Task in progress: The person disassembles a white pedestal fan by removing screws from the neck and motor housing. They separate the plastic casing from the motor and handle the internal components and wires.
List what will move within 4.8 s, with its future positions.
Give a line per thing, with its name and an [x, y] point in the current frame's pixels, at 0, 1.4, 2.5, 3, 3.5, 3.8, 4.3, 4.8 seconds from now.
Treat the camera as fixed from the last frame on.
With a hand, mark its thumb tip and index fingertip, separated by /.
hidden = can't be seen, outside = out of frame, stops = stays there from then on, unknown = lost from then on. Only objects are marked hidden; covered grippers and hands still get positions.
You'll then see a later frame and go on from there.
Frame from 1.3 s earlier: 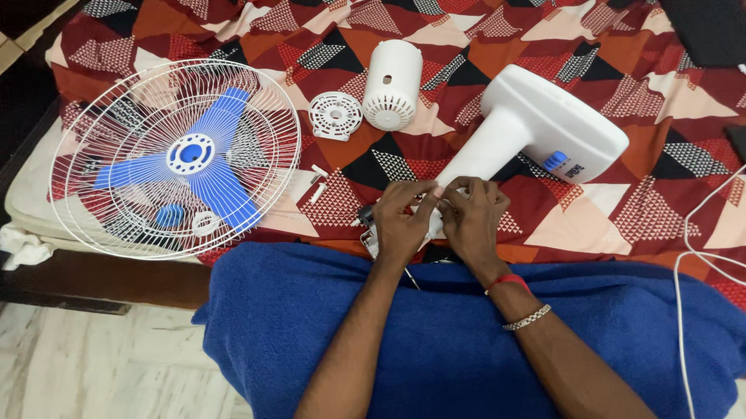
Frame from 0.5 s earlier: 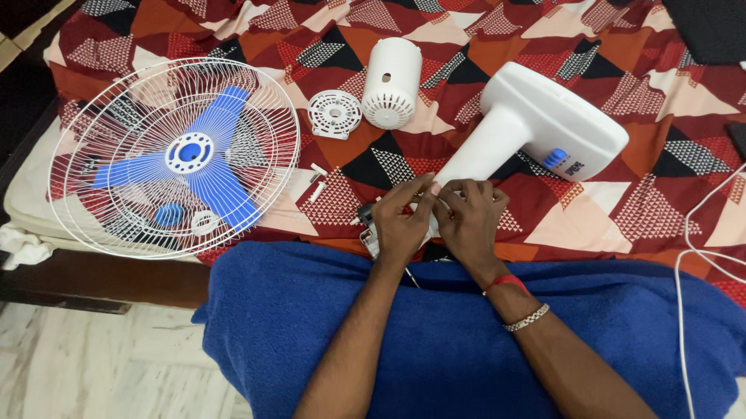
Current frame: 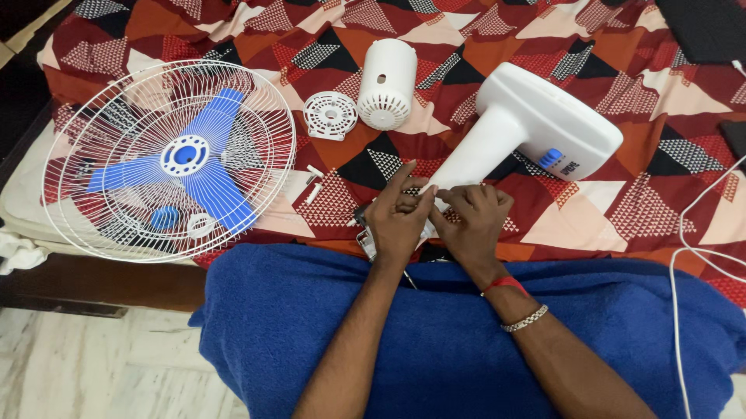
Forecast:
left hand: [432, 191]/[413, 162] [431, 186]/[419, 177] [431, 191]/[422, 167] [435, 190]/[428, 174] [427, 185]/[425, 172] [431, 191]/[424, 179] [430, 189]/[427, 181] [430, 187]/[423, 192]
right hand: [430, 205]/[438, 195] [430, 205]/[439, 194] [431, 204]/[441, 194] [429, 210]/[440, 191] [445, 212]/[447, 186] [456, 211]/[455, 182] stops

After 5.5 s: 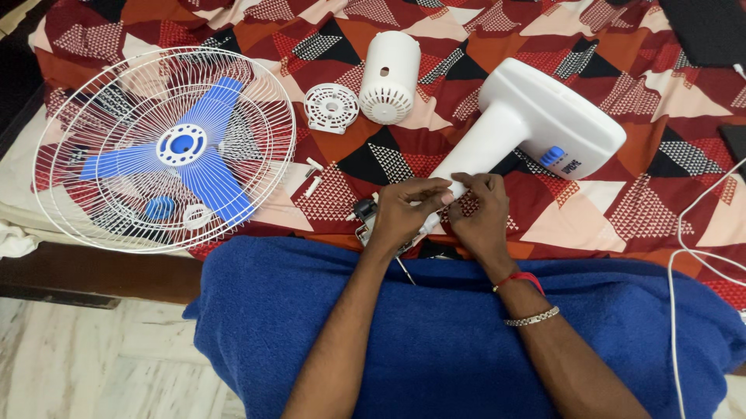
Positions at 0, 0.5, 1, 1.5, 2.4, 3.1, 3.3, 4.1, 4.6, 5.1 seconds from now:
left hand: [449, 196]/[448, 181] [444, 189]/[445, 182] [438, 186]/[430, 187] [428, 180]/[420, 182] [429, 183]/[425, 182] [437, 187]/[428, 174] [431, 183]/[421, 176] [439, 188]/[432, 173] [431, 185]/[430, 175] [433, 185]/[427, 178]
right hand: [457, 204]/[455, 175] [457, 205]/[455, 176] [457, 204]/[455, 176] [457, 204]/[455, 176] [458, 204]/[456, 177] [458, 205]/[456, 176] [457, 204]/[455, 176] [431, 198]/[438, 190] stops

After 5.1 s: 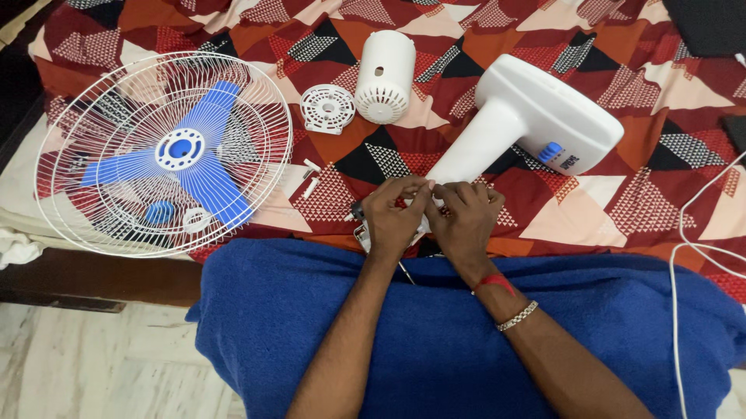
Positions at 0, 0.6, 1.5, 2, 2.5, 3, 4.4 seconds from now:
left hand: [430, 184]/[423, 177] [432, 184]/[426, 177] [431, 184]/[422, 181] [432, 184]/[421, 182] [425, 180]/[423, 167] [434, 187]/[420, 173] [429, 221]/[429, 195]
right hand: [425, 197]/[437, 194] [428, 198]/[435, 193] [428, 196]/[438, 194] [427, 197]/[436, 194] [426, 200]/[432, 188] [428, 198]/[434, 194] [443, 191]/[447, 193]

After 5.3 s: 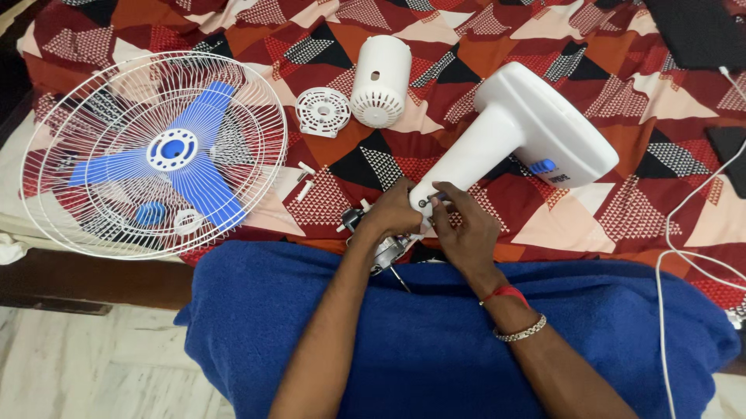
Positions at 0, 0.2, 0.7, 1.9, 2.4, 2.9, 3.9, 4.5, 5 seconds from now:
small blue screwdriver: [444, 196] [445, 197] [450, 196] hidden hidden hidden [473, 201] [468, 202] [466, 205]
left hand: [422, 221]/[428, 205] [424, 223]/[420, 197] [423, 229]/[431, 216] [425, 236]/[420, 188] [424, 234]/[422, 200] [422, 235]/[429, 211] [421, 231]/[422, 195] [421, 236]/[424, 207] [421, 235]/[428, 202]
right hand: [433, 200]/[438, 185] [437, 199]/[440, 183] [443, 196]/[449, 179] [433, 218]/[437, 199] [431, 215]/[430, 203] [434, 211]/[432, 203] [455, 206]/[460, 181] [445, 212]/[452, 184] [429, 221]/[432, 200]

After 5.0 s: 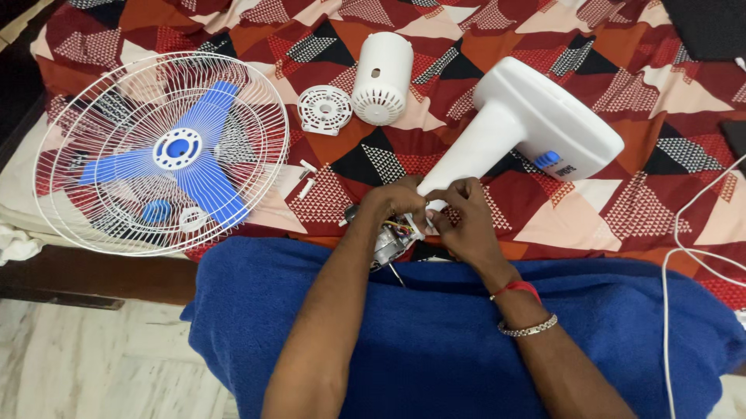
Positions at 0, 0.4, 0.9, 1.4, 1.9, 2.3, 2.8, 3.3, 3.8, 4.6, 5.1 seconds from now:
small blue screwdriver: [467, 200] [466, 202] [463, 196] [451, 192] [448, 190] [447, 188] [457, 189] [452, 193] [448, 196] hidden hidden
left hand: [424, 231]/[431, 198] [427, 229]/[417, 181] [431, 223]/[424, 182] [433, 209]/[421, 193] [430, 212]/[423, 194] [437, 211]/[419, 174] [431, 226]/[426, 208] [424, 236]/[431, 210] [426, 235]/[438, 206] [426, 236]/[434, 212] [425, 235]/[432, 213]
right hand: [430, 216]/[432, 195] [453, 192]/[445, 184] [471, 177]/[456, 189] [452, 189]/[448, 181] [432, 209]/[427, 192] [450, 177]/[445, 169] [458, 182]/[455, 176] [454, 186]/[453, 178] [449, 191]/[447, 181] [434, 212]/[426, 202] [430, 207]/[436, 197]

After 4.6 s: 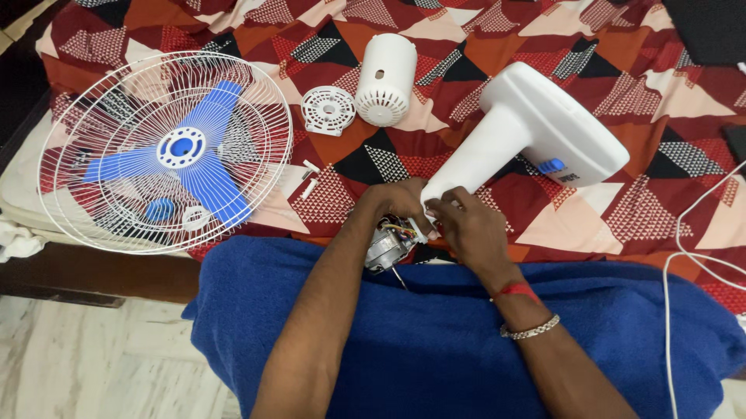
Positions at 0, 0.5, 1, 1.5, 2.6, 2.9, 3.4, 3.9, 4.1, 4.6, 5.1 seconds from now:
long metal bolt: hidden hidden hidden hidden hidden hidden hidden hidden hidden [385, 163] [342, 153]
left hand: [428, 239]/[437, 214] [428, 238]/[435, 216] [440, 239]/[422, 162] [435, 206]/[425, 185] [387, 210]/[390, 210] [389, 215]/[394, 193] [383, 212]/[377, 186] [382, 213]/[378, 187] [383, 214]/[380, 188] [372, 180]/[366, 162] [342, 163]/[333, 160]
right hand: [438, 215]/[430, 205] [434, 210]/[440, 199] [466, 191]/[464, 188] [449, 197]/[447, 196] [456, 198]/[462, 190] [412, 199]/[406, 191] [407, 214]/[414, 200] [399, 213]/[410, 196] [407, 218]/[413, 203] [396, 149]/[400, 162] [403, 176]/[417, 171]

